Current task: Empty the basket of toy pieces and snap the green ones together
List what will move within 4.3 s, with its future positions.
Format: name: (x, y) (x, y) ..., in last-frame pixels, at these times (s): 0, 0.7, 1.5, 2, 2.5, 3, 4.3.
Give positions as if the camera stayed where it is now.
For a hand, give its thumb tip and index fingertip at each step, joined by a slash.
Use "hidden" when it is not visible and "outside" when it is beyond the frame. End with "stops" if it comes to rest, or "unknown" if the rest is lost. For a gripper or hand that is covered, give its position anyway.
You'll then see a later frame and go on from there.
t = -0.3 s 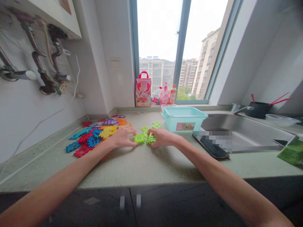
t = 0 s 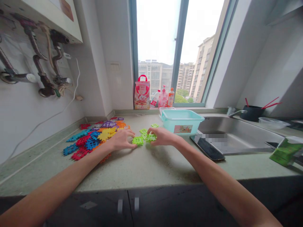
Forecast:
green lattice toy piece: (154, 126) (154, 126) (154, 126) (153, 127) (146, 127) (136, 128) hidden
left hand: (137, 146)/(136, 141) (138, 146)/(137, 141) (140, 130)/(140, 130) (151, 129)/(157, 125) (149, 127)/(147, 123) (138, 132)/(136, 127) (140, 147)/(142, 138)
right hand: (152, 143)/(148, 134) (157, 138)/(153, 130) (156, 140)/(153, 132) (155, 149)/(147, 139) stops

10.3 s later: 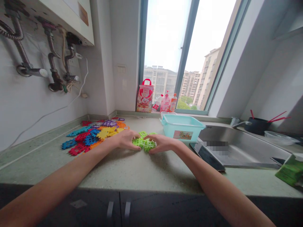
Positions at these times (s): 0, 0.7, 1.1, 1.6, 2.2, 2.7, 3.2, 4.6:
stack of green toy pieces: (138, 143) (137, 143) (136, 143) (137, 142) (137, 141) (136, 141) (134, 138) (135, 142)
stack of green toy pieces: (149, 146) (147, 145) (147, 145) (147, 144) (147, 142) (147, 143) (143, 148) (140, 153)
left hand: (140, 149)/(139, 142) (135, 151)/(141, 139) (134, 149)/(140, 138) (136, 149)/(140, 137) (136, 148)/(140, 136) (134, 146)/(139, 136) (133, 144)/(137, 133) (133, 147)/(139, 136)
right hand: (150, 153)/(143, 139) (149, 152)/(143, 138) (149, 151)/(143, 139) (149, 151)/(143, 140) (149, 150)/(142, 136) (149, 150)/(142, 137) (145, 155)/(137, 142) (150, 141)/(147, 137)

